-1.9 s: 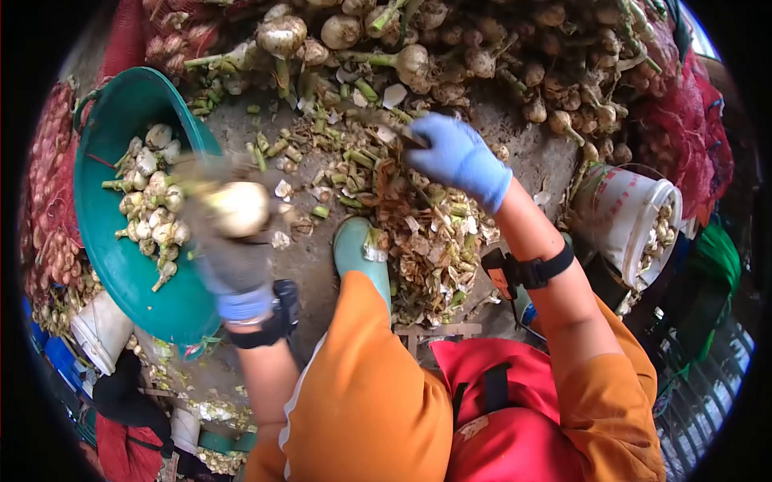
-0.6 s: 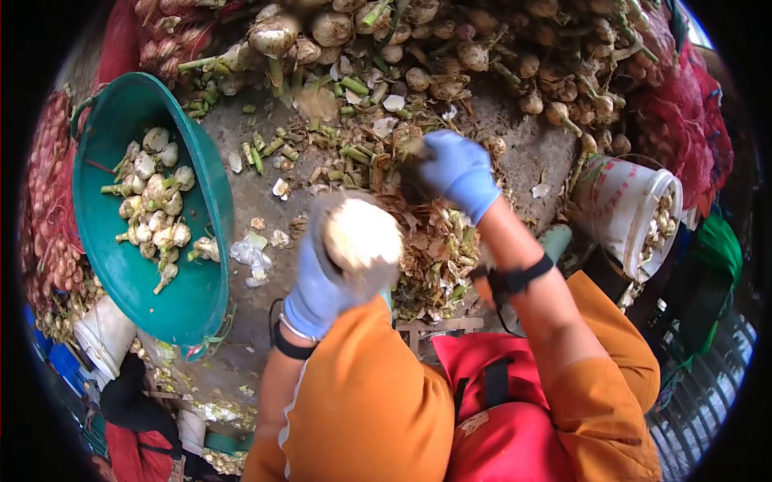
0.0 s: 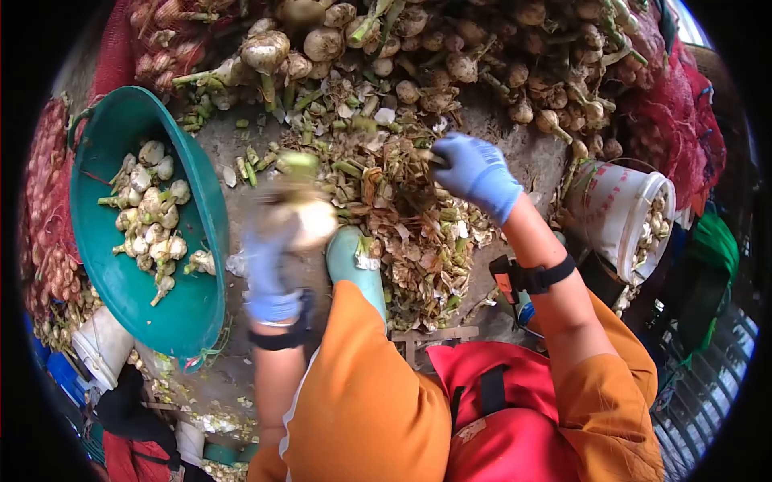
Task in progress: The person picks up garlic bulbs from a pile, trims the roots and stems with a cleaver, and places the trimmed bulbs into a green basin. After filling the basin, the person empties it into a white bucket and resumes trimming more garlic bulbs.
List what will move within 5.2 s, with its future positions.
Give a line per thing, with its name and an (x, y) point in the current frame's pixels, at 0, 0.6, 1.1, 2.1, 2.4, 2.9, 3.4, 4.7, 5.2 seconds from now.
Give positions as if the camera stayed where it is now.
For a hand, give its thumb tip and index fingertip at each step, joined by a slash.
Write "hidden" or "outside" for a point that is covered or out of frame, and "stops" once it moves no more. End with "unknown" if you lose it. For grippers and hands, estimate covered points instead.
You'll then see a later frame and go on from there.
steel cleaver: (413, 153) (387, 213) (347, 228) (375, 118) (391, 126) (347, 246) (380, 153) (445, 121) (382, 84)
garlic bulb: (408, 92) (332, 188) (341, 207) hidden hidden hidden hidden hidden hidden
garlic bulb: hidden hidden hidden hidden hidden (349, 203) (359, 237) (318, 185) (345, 188)
garlic bulb: hidden hidden hidden hidden hidden hidden hidden (373, 198) (336, 221)
left hand: (279, 222)/(280, 187) (356, 209)/(348, 182) (368, 244)/(352, 212) (205, 217)/(242, 148) (349, 203)/(338, 164) (379, 238)/(364, 187) (372, 258)/(350, 202) (280, 190)/(311, 170) (315, 188)/(340, 174)
right hand: (431, 165)/(438, 155) (382, 233)/(382, 209) (393, 211)/(393, 189) (425, 129)/(417, 112) (406, 143)/(405, 123) (395, 222)/(392, 195) (415, 172)/(419, 164) (398, 196)/(379, 191) (423, 96)/(425, 85)

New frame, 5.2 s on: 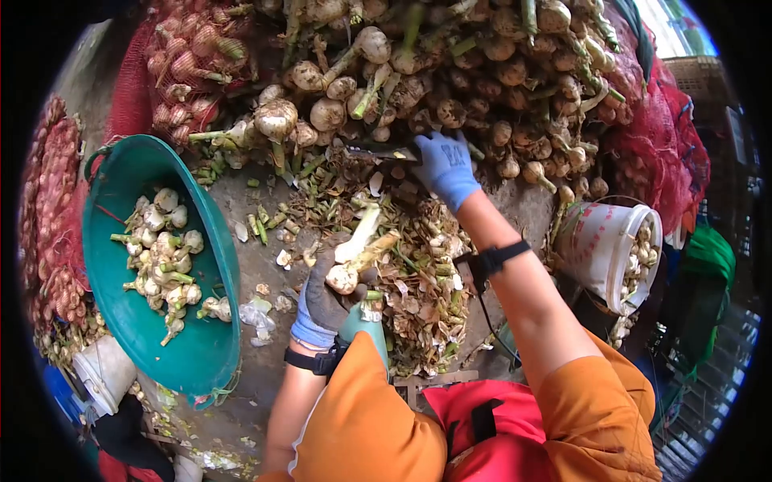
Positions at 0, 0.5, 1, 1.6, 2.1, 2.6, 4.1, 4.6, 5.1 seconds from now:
steel cleaver: (380, 151) (552, 185) (668, 252) (528, 182) (563, 252) (379, 253) (339, 295) (444, 187) (482, 210)
garlic bulb: (350, 251) (488, 211) hidden hidden hidden hidden hidden hidden hidden
garlic bulb: (343, 280) (472, 219) hidden hidden hidden hidden hidden hidden hidden
garlic bulb: hidden hidden hidden (483, 219) (345, 232) (352, 270) (342, 272) hidden hidden
garlic bulb: (474, 215) (474, 215) (474, 215) (474, 215) (474, 215) (474, 215) (474, 215) (457, 234) (425, 268)
left hand: (324, 251)/(345, 238) (493, 283)/(492, 206) (336, 94)/(358, 71) (453, 221)/(455, 204) (359, 235)/(342, 204) (328, 258)/(350, 253) (366, 316)/(327, 268) (389, 277)/(362, 226) (410, 292)/(397, 240)
right hand: (417, 161)/(419, 151) (508, 233)/(484, 225) (650, 262)/(666, 245) (515, 249)/(521, 227) (556, 250)/(568, 238) (413, 276)/(415, 258) (398, 266)/(395, 250) (437, 224)/(440, 217) (455, 253)/(433, 257)

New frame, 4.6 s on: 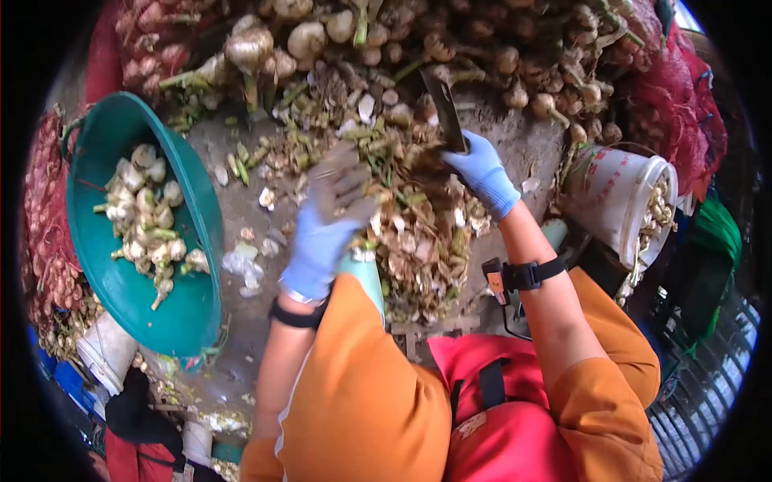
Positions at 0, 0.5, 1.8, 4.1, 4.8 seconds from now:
steel cleaver: (444, 111) (490, 123) (353, 119) (371, 113) (358, 173)
garlic bulb: (458, 160) (419, 192) (328, 168) (336, 195) hidden
garlic bulb: hidden hidden (417, 80) (417, 80) (380, 128)
left hand: (376, 206)/(346, 149) (404, 226)/(387, 163) (339, 200)/(314, 166) (357, 209)/(316, 162) (309, 169)/(337, 158)
right hand: (436, 152)/(439, 145) (457, 174)/(430, 181) (343, 184)/(350, 186) (358, 177)/(356, 182) (371, 172)/(372, 157)

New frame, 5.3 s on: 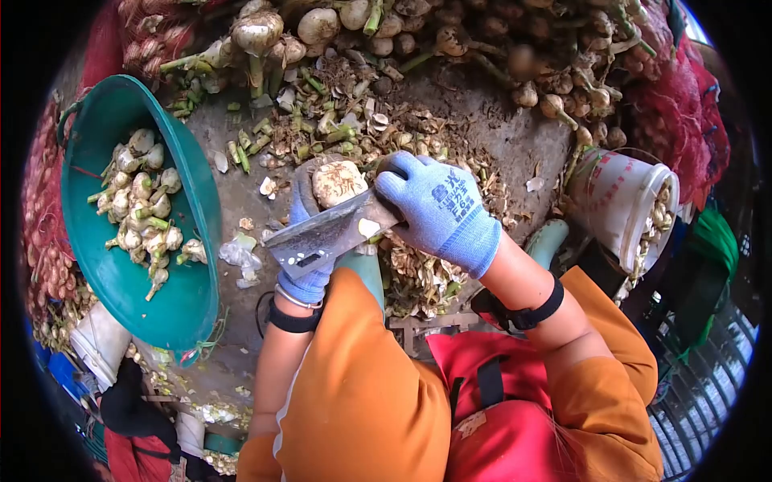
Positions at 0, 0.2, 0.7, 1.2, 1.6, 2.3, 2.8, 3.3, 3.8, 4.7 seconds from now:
steel cleaver: (326, 235) (326, 222) (398, 95) (369, 70) (383, 134) (415, 101) (432, 81) (331, 269) (332, 231) (369, 96)
garlic bulb: (338, 183) (334, 184) (348, 186) (88, 253) hidden hidden hidden hidden hidden hidden
garlic bulb: hidden hidden hidden hidden (340, 167) (366, 180) (128, 235) hidden hidden hidden
garlic bulb: hidden hidden hidden hidden hidden hidden hidden (339, 155) (350, 186) (82, 261)
left hand: (367, 211)/(321, 157) (370, 221)/(318, 170) (385, 223)/(345, 158) (204, 159)/(255, 127) (355, 188)/(340, 157) (404, 219)/(357, 151) (142, 202)/(180, 140) (364, 182)/(353, 149) (386, 218)/(337, 158) (135, 208)/(166, 147)
right hand: (388, 214)/(384, 186) (388, 204)/(384, 177) (380, 170)/(378, 170) (406, 86)/(412, 71) (389, 204)/(396, 188) (410, 140)/(405, 142) (463, 106)/(468, 95) (380, 242)/(385, 223) (394, 215)/(393, 188) (403, 105)/(404, 94)

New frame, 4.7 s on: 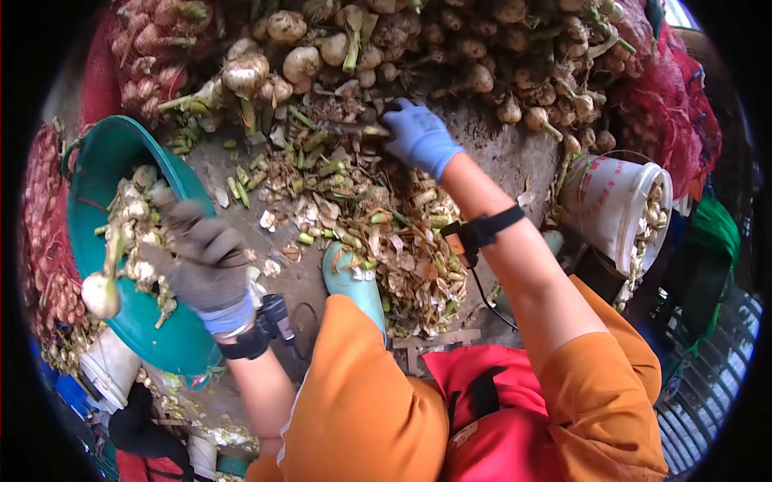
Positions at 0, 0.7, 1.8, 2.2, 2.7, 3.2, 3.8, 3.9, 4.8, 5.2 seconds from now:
steel cleaver: (356, 129) (401, 88) (352, 198) (333, 258) (333, 219) (379, 201) (372, 198) (353, 254) (389, 138) (400, 106)
garlic bulb: hidden hidden (356, 171) (339, 206) (325, 205) (342, 224) (338, 234) (328, 222) (713, 325) hidden
left hand: (146, 248)/(169, 194) (245, 171)/(269, 149) (367, 215)/(347, 174) (380, 244)/(324, 181) (335, 238)/(312, 192) (344, 234)/(331, 196) (346, 234)/(329, 214) (356, 243)/(333, 225) (591, 311)/(603, 229) (330, 183)/(323, 160)
right hand: (388, 135)/(389, 123) (429, 101)/(430, 91) (411, 204)/(414, 178) (391, 229)/(390, 207) (376, 204)/(376, 185) (391, 222)/(392, 203) (429, 216)/(433, 201) (421, 225)/(425, 207) (460, 203)/(455, 183) (417, 135)/(417, 110)

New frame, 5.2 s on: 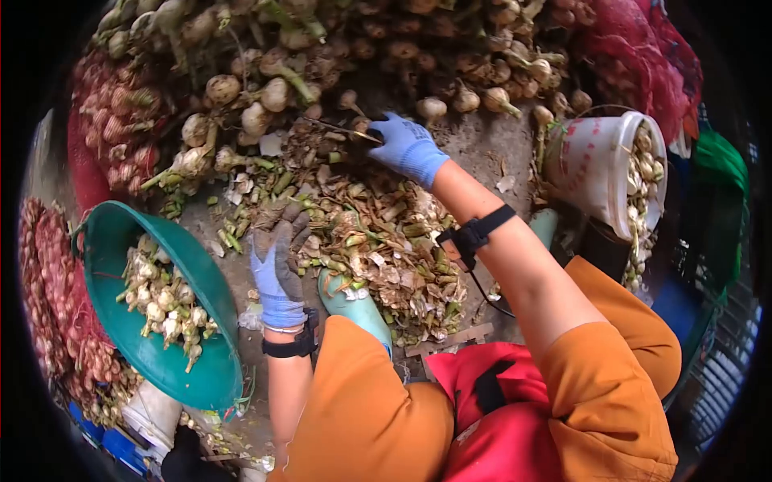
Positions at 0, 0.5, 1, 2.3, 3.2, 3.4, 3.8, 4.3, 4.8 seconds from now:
steel cleaver: (346, 130) (314, 260) (378, 146) (320, 229) (349, 175) (336, 177) (409, 152) (356, 214) (348, 183)
garlic bulb: hidden (306, 227) (317, 272) hidden hidden hidden hidden hidden hidden
garlic bulb: (349, 99) (349, 99) (349, 99) (312, 217) (329, 237) (287, 230) (135, 325) hidden hidden
garlic bulb: (431, 108) (431, 108) (431, 108) (431, 108) (431, 108) (431, 108) (431, 108) (325, 220) (344, 261)
left hand: (287, 225)/(281, 204) (335, 255)/(293, 214) (329, 275)/(300, 231) (309, 233)/(301, 207) (333, 250)/(299, 220) (296, 243)/(275, 220) (142, 339)/(149, 268) (315, 241)/(303, 213) (354, 279)/(313, 234)
right hand: (368, 154)/(365, 128) (355, 236)/(351, 216) (372, 184)/(374, 180) (334, 258)/(337, 246) (371, 214)/(376, 210) (356, 225)/(361, 223) (402, 168)/(404, 150) (349, 236)/(353, 219) (368, 198)/(369, 189)

